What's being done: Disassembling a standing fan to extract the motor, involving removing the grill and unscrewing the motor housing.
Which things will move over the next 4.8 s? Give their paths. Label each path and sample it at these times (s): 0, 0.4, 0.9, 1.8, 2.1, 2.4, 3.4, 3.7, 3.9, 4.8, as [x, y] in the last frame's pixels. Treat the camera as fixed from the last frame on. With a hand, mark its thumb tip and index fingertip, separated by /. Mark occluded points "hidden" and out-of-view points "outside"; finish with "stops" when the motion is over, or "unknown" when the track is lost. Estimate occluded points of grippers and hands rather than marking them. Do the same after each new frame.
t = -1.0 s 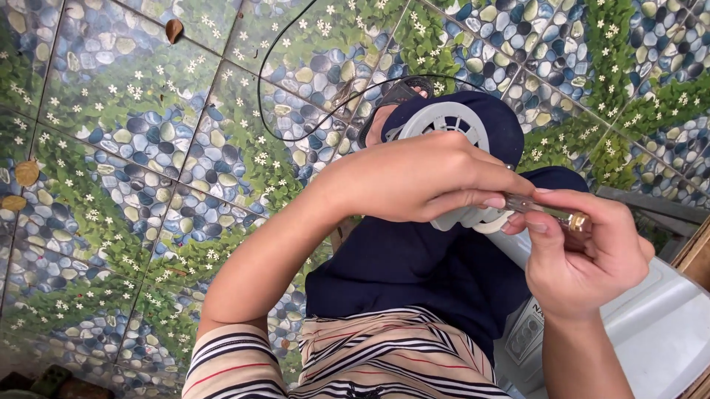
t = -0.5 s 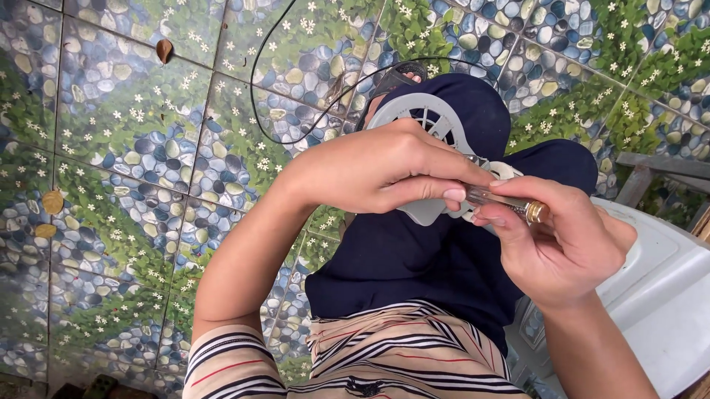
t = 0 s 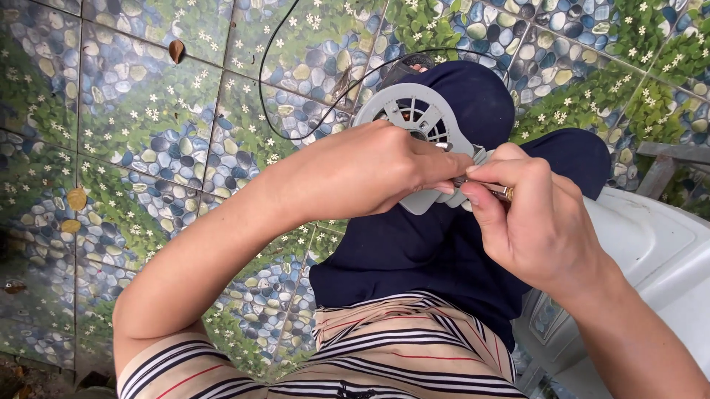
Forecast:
clear-handled tester screwdriver: [472, 184] [455, 175] hidden hidden hidden hidden hidden hidden hidden hidden
left hand: [426, 187]/[453, 177] [407, 185]/[460, 157] [409, 173]/[452, 146] [434, 155]/[445, 144] [444, 149]/[464, 128] [444, 140]/[440, 136] [434, 146]/[427, 131] [431, 148]/[438, 136] [426, 141]/[420, 128] [426, 150]/[431, 128]
right hand: [465, 183]/[486, 167] [450, 172]/[477, 167] [435, 158]/[474, 154] [443, 144]/[487, 133] [452, 141]/[505, 136] [476, 129]/[496, 130] [432, 141]/[470, 120] [456, 142]/[463, 122] [452, 150]/[455, 130] [433, 159]/[448, 124]

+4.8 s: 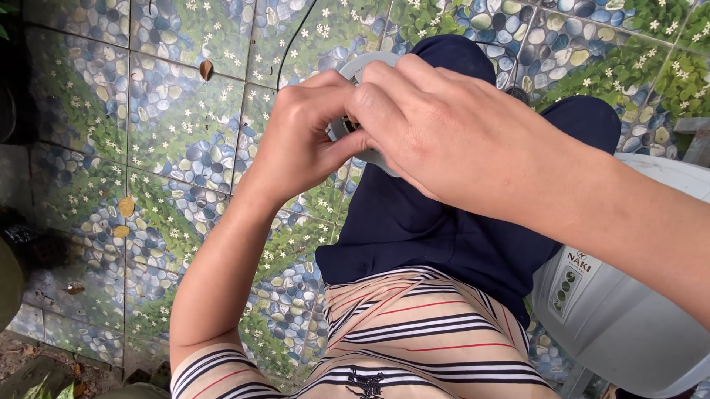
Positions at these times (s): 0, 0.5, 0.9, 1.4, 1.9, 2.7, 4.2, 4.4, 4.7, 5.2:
grey standing fan body with motor: [632, 166] [632, 166] [632, 166] [632, 166] [632, 166] [632, 166] hidden hidden hidden outside
clear-handled tester screwdriver: hidden hidden [403, 124] outside outside outside hidden hidden hidden hidden
left hand: [382, 140]/[379, 117] [399, 143]/[370, 116] [356, 173]/[353, 160] [360, 231]/[359, 221] outside outside unknown
right hand: [376, 146]/[376, 109] [369, 138]/[366, 102] [407, 114]/[404, 76] outside outside outside unknown

